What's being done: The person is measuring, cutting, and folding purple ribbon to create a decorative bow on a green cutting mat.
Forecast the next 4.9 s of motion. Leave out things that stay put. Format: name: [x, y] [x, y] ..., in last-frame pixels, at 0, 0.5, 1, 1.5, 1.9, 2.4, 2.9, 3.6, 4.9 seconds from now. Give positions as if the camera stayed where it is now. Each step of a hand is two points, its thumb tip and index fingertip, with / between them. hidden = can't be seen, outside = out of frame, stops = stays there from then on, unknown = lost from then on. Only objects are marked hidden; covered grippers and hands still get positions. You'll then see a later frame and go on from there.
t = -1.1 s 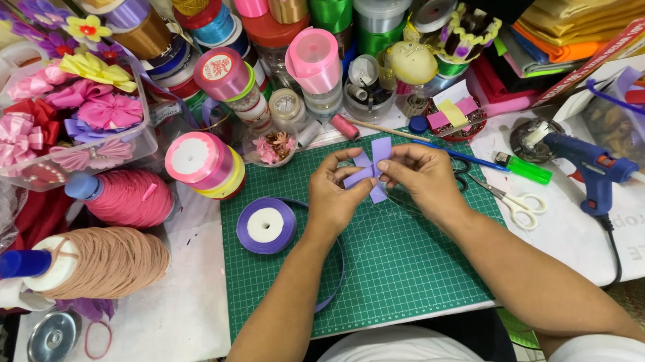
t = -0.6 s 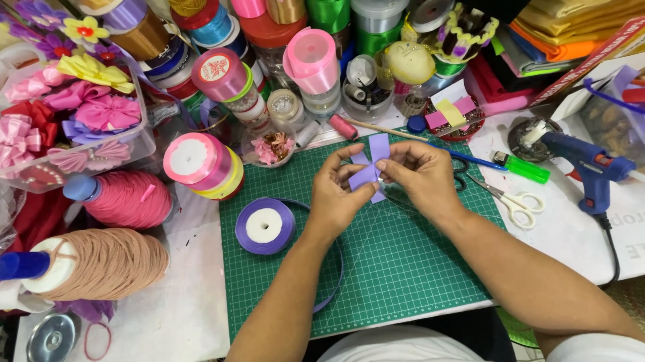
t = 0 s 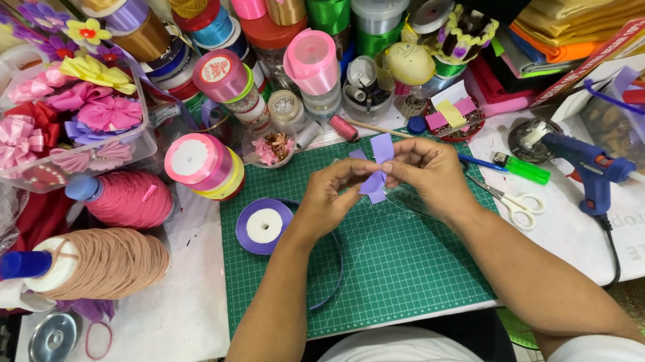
folded purple ribbon piece: [379, 166] [376, 163] [372, 164] [361, 162] [361, 161] [359, 163] [359, 164] [361, 163] [340, 154]
left hand: [371, 185]/[379, 164] [380, 182]/[375, 174] [377, 168]/[369, 170] [364, 165]/[358, 171] [365, 165]/[355, 168] [364, 165]/[331, 139] [368, 167]/[328, 138] [369, 168]/[334, 140] [345, 156]/[317, 137]
right hand: [380, 166]/[382, 152] [379, 174]/[387, 157] [376, 176]/[383, 165] [371, 178]/[368, 167] [369, 178]/[371, 171] [370, 179]/[373, 165] [368, 179]/[372, 159] [366, 178]/[369, 166] [419, 174]/[420, 163]

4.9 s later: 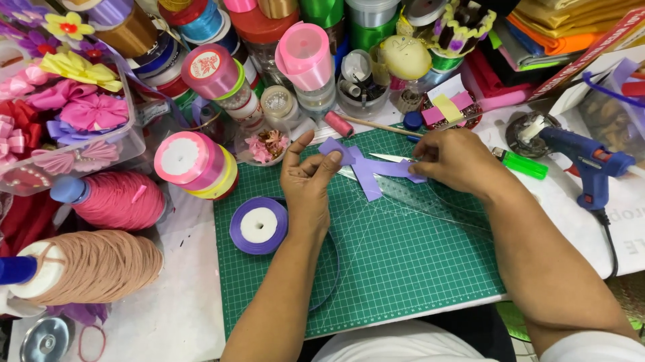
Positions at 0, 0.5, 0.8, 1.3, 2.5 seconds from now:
folded purple ribbon piece: [336, 152] [335, 153] [336, 153] [348, 158] [351, 158]
short purple ribbon strip: [401, 169] [399, 169] [411, 160] [391, 144] [373, 153]
left hand: [340, 153]/[312, 134] [340, 153]/[313, 135] [338, 154]/[316, 135] [352, 162]/[336, 140] [358, 164]/[333, 141]
right hand: [416, 171]/[417, 160] [419, 179]/[416, 169] [425, 168]/[419, 152] [401, 154]/[406, 124] [379, 163]/[392, 140]

